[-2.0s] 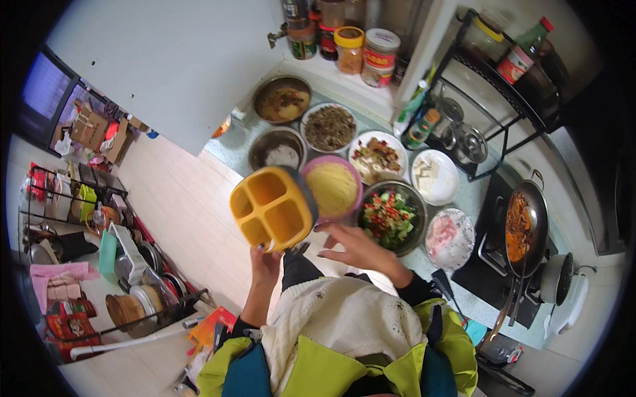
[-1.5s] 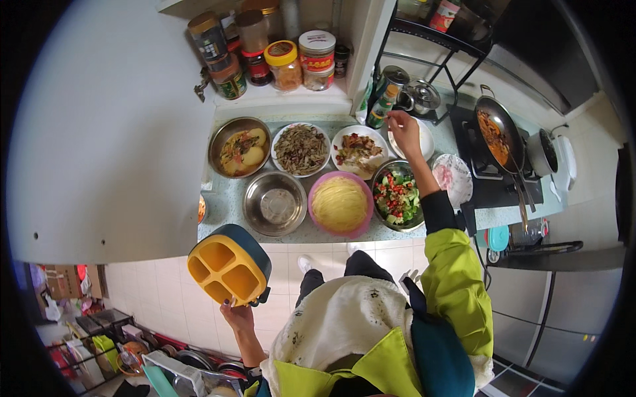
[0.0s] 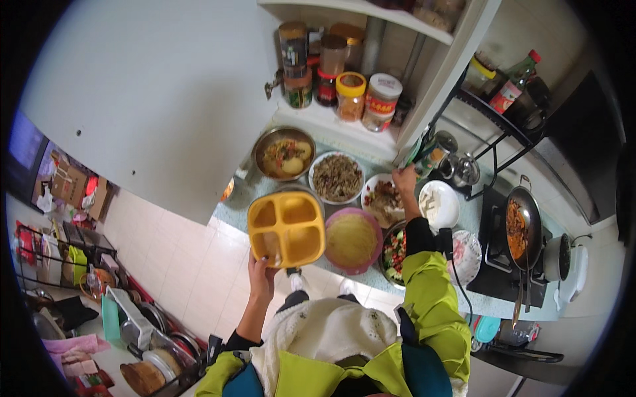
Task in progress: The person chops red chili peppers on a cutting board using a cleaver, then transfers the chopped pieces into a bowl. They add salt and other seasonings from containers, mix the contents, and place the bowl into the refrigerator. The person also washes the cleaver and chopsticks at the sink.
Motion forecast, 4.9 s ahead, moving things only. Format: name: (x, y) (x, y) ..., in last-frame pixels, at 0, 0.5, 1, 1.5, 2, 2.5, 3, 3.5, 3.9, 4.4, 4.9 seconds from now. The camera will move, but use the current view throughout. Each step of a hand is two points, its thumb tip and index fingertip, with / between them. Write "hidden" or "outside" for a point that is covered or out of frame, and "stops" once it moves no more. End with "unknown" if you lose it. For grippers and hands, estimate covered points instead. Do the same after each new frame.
yellow four-compartment seasoning box: (286, 228) (244, 239) (237, 253) (238, 254) (248, 252) (240, 260) (235, 254) (236, 267) (208, 259) (198, 244) (202, 250)
white spouted pouch with blue and orange stripes: hidden hidden outside outside outside outside (307, 172) outside outside outside outside
small translucent plastic spoon: (270, 246) (234, 256) (229, 269) (232, 269) (238, 265) (231, 266) (225, 267) (226, 279) hidden hidden hidden
left hand: (265, 257)/(264, 242) (225, 265)/(231, 255) (220, 274)/(222, 265) (220, 265)/(221, 260) (228, 260)/(228, 253) (226, 279)/(224, 270) (219, 273)/(221, 266) (221, 285)/(222, 278) (200, 263)/(201, 257) (198, 253)/(198, 247) (198, 258)/(199, 252)
right hand: (395, 170)/(408, 164) (376, 154)/(385, 134) outside outside unknown

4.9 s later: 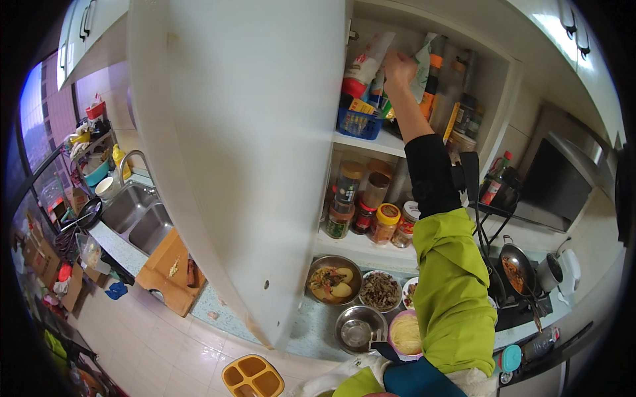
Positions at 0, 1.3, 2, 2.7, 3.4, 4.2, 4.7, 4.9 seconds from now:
yellow four-compartment seasoning box: (252, 379) (344, 371) outside outside (310, 375) (376, 320) stops
red and white MSG pouch: (366, 66) (485, 318) (376, 374) (235, 358) (398, 381) (406, 326) (396, 329) (395, 330)
small white pouch cap: hidden (468, 318) (349, 355) (232, 355) (289, 354) (385, 334) (372, 321) (371, 319)
empty stainless steel bowl: (361, 330) (361, 330) (350, 347) (213, 317) (220, 323) stops
small translucent plastic spoon: hidden (336, 385) outside outside (295, 385) hidden hidden hidden
left hand: (253, 388)/(246, 381) (331, 393)/(329, 387) outside outside (287, 388)/(289, 380) (396, 336)/(391, 325) (370, 325)/(373, 315) (372, 319)/(368, 314)
right hand: (390, 50)/(387, 55) (499, 298)/(494, 297) (371, 351)/(368, 359) (236, 332)/(233, 336) (413, 356)/(404, 359) (421, 305)/(418, 303) (399, 343)/(399, 320) (400, 344)/(401, 326)

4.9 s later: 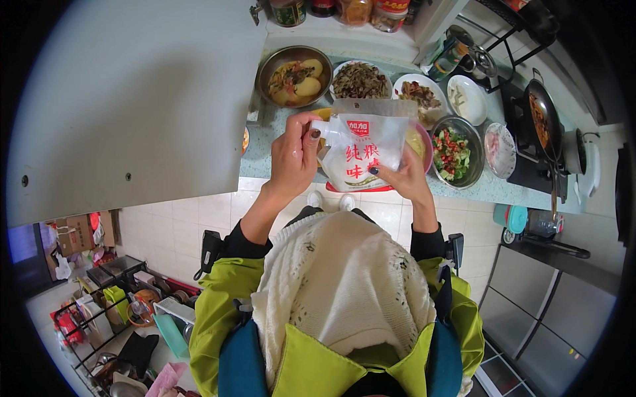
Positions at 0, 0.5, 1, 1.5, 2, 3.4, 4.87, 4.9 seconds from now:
red and white MSG pouch: (362, 147) (370, 168) (362, 163) (371, 140) (404, 107) (361, 157) (379, 178) (380, 179)
small white pouch cap: (317, 128) (338, 147) (348, 150) hidden hidden (345, 128) hidden hidden
left hand: (316, 130)/(314, 121) (331, 147)/(337, 133) (339, 152)/(346, 140) (369, 126)/(360, 113) (349, 101)/(341, 130) (345, 132)/(343, 119) (360, 189)/(355, 182) (360, 188)/(355, 183)
right hand: (373, 170)/(376, 141) (391, 194)/(383, 152) (353, 161)/(352, 148) (373, 139)/(377, 124) (376, 138)/(380, 133) (362, 138)/(366, 127) (391, 162)/(385, 156) (398, 158)/(390, 153)

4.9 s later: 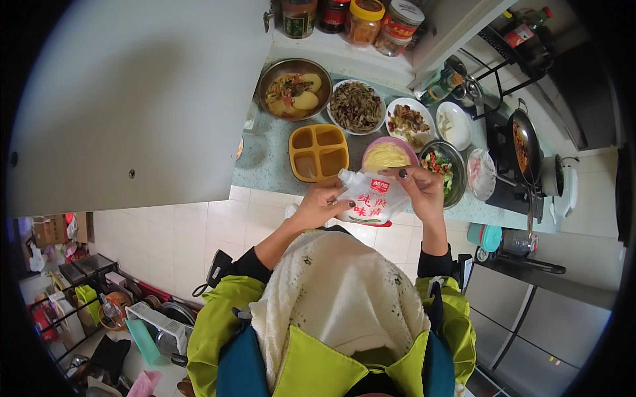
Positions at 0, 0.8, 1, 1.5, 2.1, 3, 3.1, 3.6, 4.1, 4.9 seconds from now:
red and white MSG pouch: (374, 198) (392, 172) (377, 169) (358, 165) (354, 163) (367, 170) (368, 170) (367, 171) (370, 176) (370, 169)
small white pouch cap: hidden hidden hidden (316, 161) (302, 162) (278, 163) (278, 164) stops
left hand: (353, 205)/(348, 200) (367, 190)/(362, 184) (351, 209)/(351, 211) (315, 159)/(318, 147) (324, 150)/(325, 144) (278, 160)/(282, 157) (272, 161)/(281, 160) (269, 165)/(282, 166) stops
right hand: (394, 180)/(387, 174) (388, 203)/(401, 189) (383, 199)/(390, 194) (377, 188)/(385, 176) (368, 183)/(377, 172) (373, 195)/(383, 189) stops

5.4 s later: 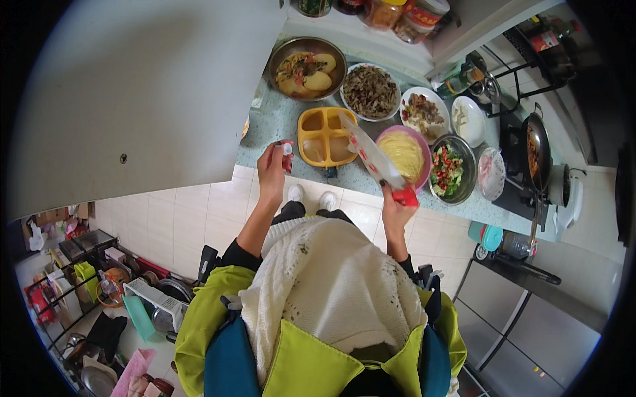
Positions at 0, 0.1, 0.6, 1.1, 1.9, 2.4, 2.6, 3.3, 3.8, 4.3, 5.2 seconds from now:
red and white MSG pouch: (376, 159) (381, 159) (380, 159) (380, 156) (392, 161) (394, 161) (397, 155) (386, 145) hidden hidden hidden
small white pouch cap: (287, 149) (287, 149) (288, 150) (294, 150) (350, 144) (357, 138) (357, 141) (345, 132) hidden hidden hidden
left hand: (279, 145)/(292, 143) (280, 145)/(292, 143) (282, 147)/(293, 144) (288, 149)/(296, 142) (346, 140)/(346, 146) (346, 133)/(348, 127) (356, 137)/(353, 142) (343, 138)/(340, 127) (285, 143)/(274, 117) (277, 168)/(281, 160) (330, 187)/(334, 181)
right hand: (388, 186)/(399, 179) (387, 186)/(397, 179) (387, 186)/(398, 182) (388, 183)/(400, 179) (390, 189)/(401, 181) (402, 184)/(397, 173) (401, 185)/(405, 174) (406, 169)/(389, 154) outside unknown

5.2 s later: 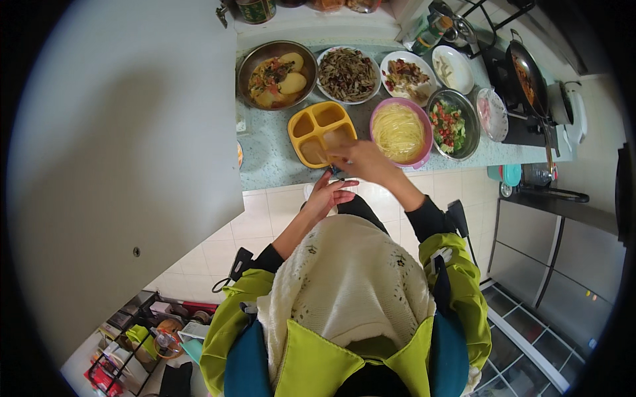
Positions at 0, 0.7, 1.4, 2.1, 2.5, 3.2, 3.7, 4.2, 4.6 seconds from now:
yellow four-compartment seasoning box: (322, 134) (326, 125) (449, 127) (433, 127) (416, 127) (433, 133) (428, 127) (414, 127) (427, 132)
small translucent plastic spoon: (320, 154) (331, 144) (477, 141) (490, 130) (473, 116) (480, 143) (460, 144) (470, 125) (493, 153)
left hand: (341, 181)/(342, 173) (340, 177)/(338, 182) (462, 169)/(460, 171) (454, 171)/(450, 173) (441, 172)/(436, 174) (451, 177)/(447, 175) (446, 173)/(442, 173) (437, 173)/(432, 175) (446, 178)/(441, 180)
right hand: (342, 160)/(339, 156) (348, 161)/(353, 155) (485, 149)/(488, 147) (503, 130)/(503, 132) (487, 118)/(486, 120) (488, 152)/(493, 151) (474, 143)/(475, 145) (479, 135)/(482, 136) (504, 166)/(509, 163)

